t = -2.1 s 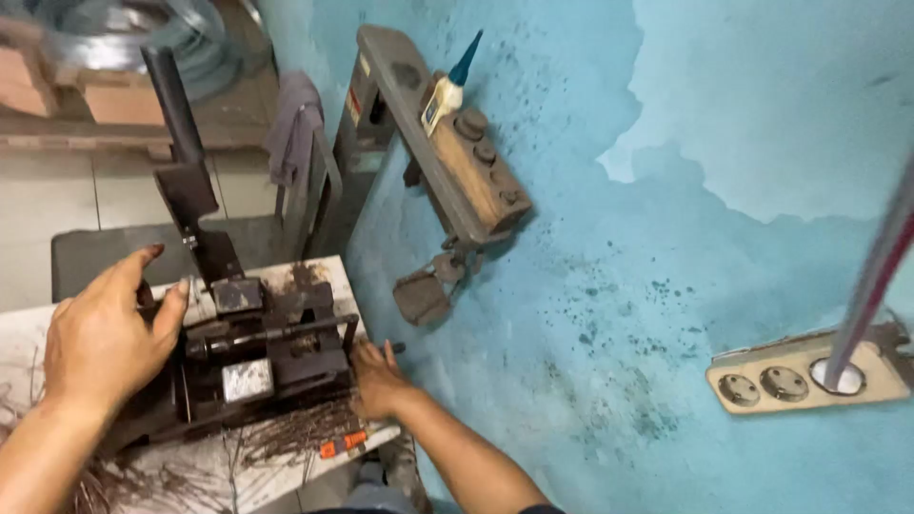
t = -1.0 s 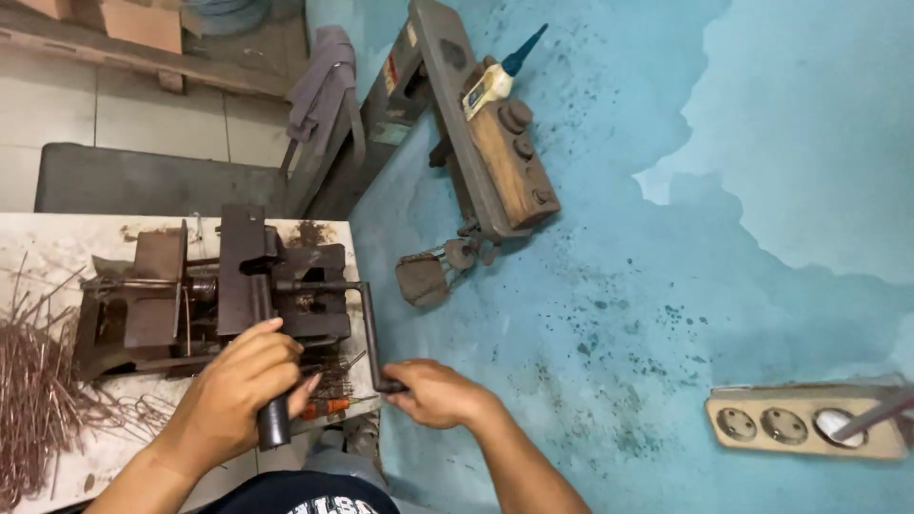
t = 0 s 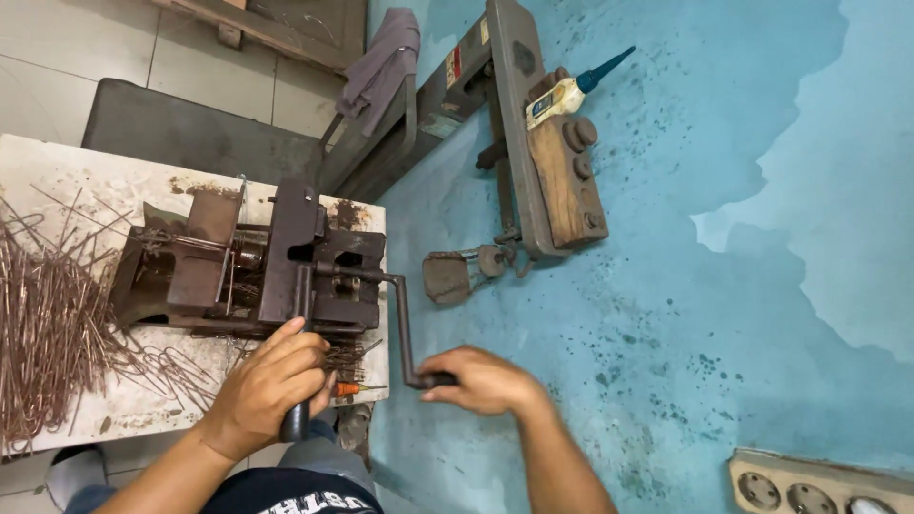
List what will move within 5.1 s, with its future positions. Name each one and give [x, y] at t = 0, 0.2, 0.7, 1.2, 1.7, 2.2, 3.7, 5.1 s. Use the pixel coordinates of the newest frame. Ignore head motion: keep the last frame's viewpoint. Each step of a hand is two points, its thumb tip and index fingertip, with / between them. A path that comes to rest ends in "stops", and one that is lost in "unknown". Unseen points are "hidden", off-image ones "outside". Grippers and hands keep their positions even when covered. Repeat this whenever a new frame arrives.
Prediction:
black-handled clamp lever: [303, 288] [302, 287] [300, 288] [301, 284] [300, 289] [296, 287] [313, 258] [289, 125]
metal hand crank: [403, 321] [426, 261] [385, 312] [396, 238] [423, 287] [384, 278] [471, 348] [363, 335]
left hand: [334, 382]/[318, 388] [335, 383]/[318, 388] [333, 376]/[312, 390] [333, 372]/[311, 386] [334, 376]/[313, 388] [332, 375]/[309, 389] [378, 318]/[338, 337] [176, 297]/[179, 287]
right hand: [424, 399]/[417, 373] [477, 261]/[473, 236] [381, 374]/[382, 357] [403, 210]/[405, 195] [463, 354]/[452, 341] [375, 299]/[380, 296] [458, 372]/[453, 356] [265, 405]/[267, 387]

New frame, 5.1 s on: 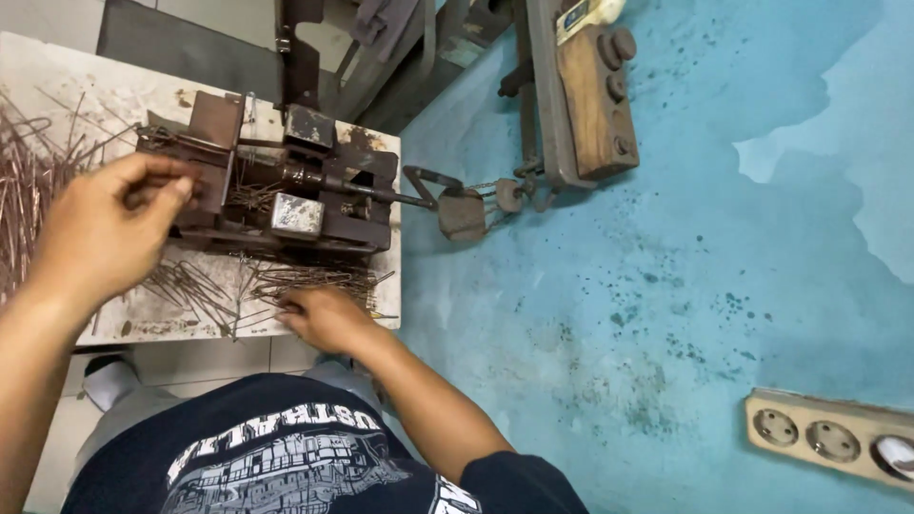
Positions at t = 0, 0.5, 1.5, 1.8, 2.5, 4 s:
thin bent wire: hidden hidden [205, 246] [234, 238] [261, 164] hidden
left hand: [181, 192]/[185, 184] [124, 324]/[132, 321] [169, 224]/[163, 220] [180, 205]/[177, 196] [235, 209]/[240, 150] [214, 182]/[240, 156]
right hand: [275, 318]/[279, 303] [170, 290]/[195, 292] [246, 287]/[246, 290] [290, 270]/[290, 273] [295, 173]/[304, 172] [412, 215]/[412, 195]

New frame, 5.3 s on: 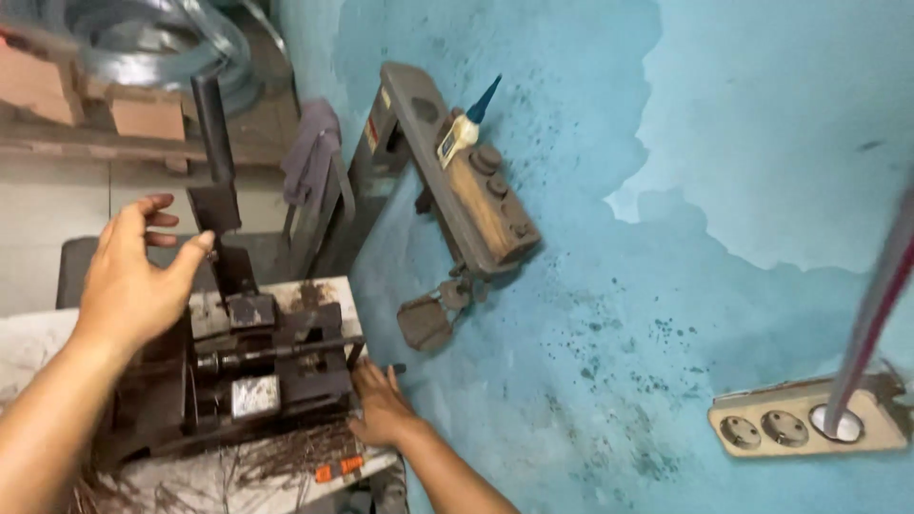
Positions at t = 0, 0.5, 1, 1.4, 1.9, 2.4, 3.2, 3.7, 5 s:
black-handled clamp lever: [221, 174] [232, 197] [252, 345] [251, 370] [250, 374] [249, 378] [249, 374] [248, 375] [238, 345]
metal hand crank: [356, 354] [361, 363] [360, 376] [355, 303] [350, 359] [345, 297] [351, 291] [343, 374] [357, 387]
left hand: [204, 239]/[168, 207] [259, 145]/[233, 142] [314, 412]/[290, 423] [303, 455]/[288, 456] [293, 446]/[277, 460] [295, 448]/[276, 466] [295, 444]/[280, 462] [295, 448]/[280, 463] [299, 379]/[269, 407]
right hand: [349, 422]/[356, 369] [353, 430]/[356, 384] [386, 442]/[379, 416] [384, 280]/[394, 265] [353, 418]/[359, 408] [354, 265]/[353, 250] [367, 256]/[364, 236] [381, 448]/[389, 437] [373, 463]/[406, 447]

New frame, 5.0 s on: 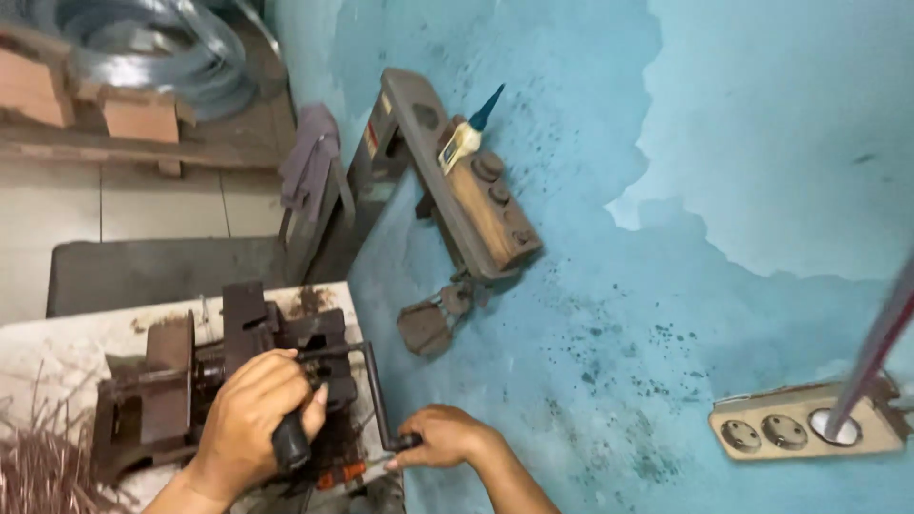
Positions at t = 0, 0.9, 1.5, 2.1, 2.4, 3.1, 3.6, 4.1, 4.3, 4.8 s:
black-handled clamp lever: [261, 350] [228, 190] [218, 256] stops
metal hand crank: [376, 391] [413, 409] [346, 368] stops
thin bent wire: hidden hidden hidden hidden hidden [178, 511] [244, 475] [251, 430] [252, 397] [224, 359]
left hand: [326, 384]/[296, 412] [227, 195]/[196, 160] [121, 417]/[118, 410] outside outside [163, 513]/[158, 478] [216, 487]/[230, 460] [205, 423]/[199, 416] [193, 401]/[187, 394] [191, 410]/[183, 358]
right hand: [388, 467]/[418, 450] [401, 457]/[422, 443] [286, 495]/[296, 485] outside/[182, 492] [184, 498]/[182, 496] [193, 499]/[185, 502] [257, 453]/[243, 464] [305, 429]/[307, 437] [312, 390]/[315, 392] [253, 356]/[263, 355]

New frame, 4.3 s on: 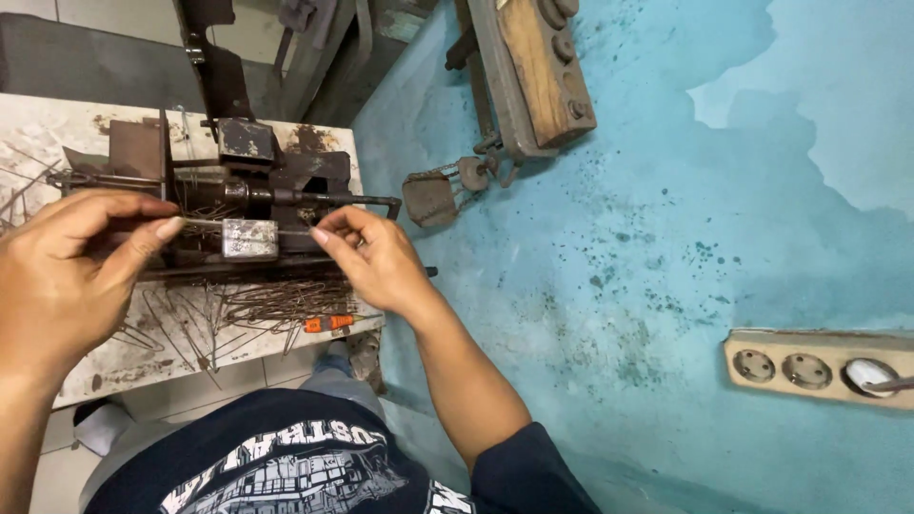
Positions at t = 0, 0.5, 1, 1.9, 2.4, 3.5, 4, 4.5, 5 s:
black-handled clamp lever: [208, 29] [208, 29] [208, 29] [208, 29] [208, 29] [208, 29] outside [260, 198] [258, 209]
metal hand crank: [393, 211] [393, 211] [393, 211] [386, 193] [383, 237] [374, 216] [378, 219] [386, 231] [361, 142]
thin bent wire: [246, 228] [210, 178] [210, 191] hidden hidden hidden hidden hidden hidden
left hand: [173, 218]/[165, 208] [171, 229]/[159, 166] [203, 219]/[181, 173] [173, 216]/[182, 171] [154, 211]/[172, 177] outside outside [331, 301]/[300, 303] [318, 299]/[292, 314]
right hand: [317, 235]/[319, 239] [247, 182]/[258, 185] [236, 194]/[245, 195] [370, 220]/[378, 176] [367, 226]/[394, 252] [350, 282]/[362, 231] [350, 282]/[359, 236] [411, 307]/[406, 295] [370, 106]/[371, 88]

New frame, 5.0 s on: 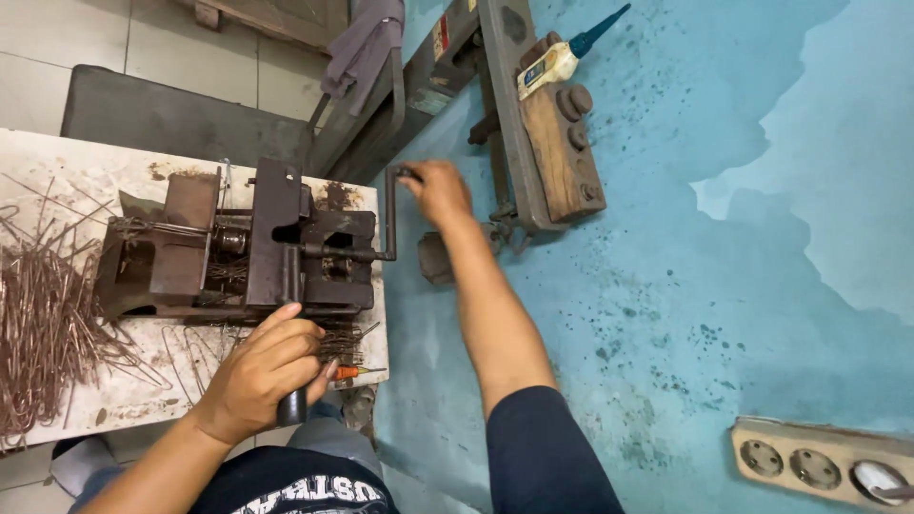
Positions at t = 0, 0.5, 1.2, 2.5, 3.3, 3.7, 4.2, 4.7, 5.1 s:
black-handled clamp lever: [288, 271] [287, 274] [286, 277] [288, 278] [290, 266] [288, 158] [278, 41] [276, 133] [276, 133]
metal hand crank: [390, 217] [403, 297] [380, 300] [388, 222] [405, 298] [438, 316] [424, 315] [399, 278] [399, 278]
left hand: [335, 365]/[309, 378] [331, 372]/[310, 381] [326, 365]/[303, 381] [329, 367]/[304, 382] [346, 352]/[315, 366] [365, 115]/[321, 145] [293, 62]/outside [201, 242]/[197, 232] [140, 411]/[145, 403]
right hand: [398, 180]/[401, 165] [432, 366]/[430, 359] [373, 371]/[382, 354] [396, 186]/[400, 169] [373, 356]/[426, 371] [410, 356]/[450, 387] [398, 352]/[431, 376] [333, 352]/[341, 354] [180, 369]/[200, 367]

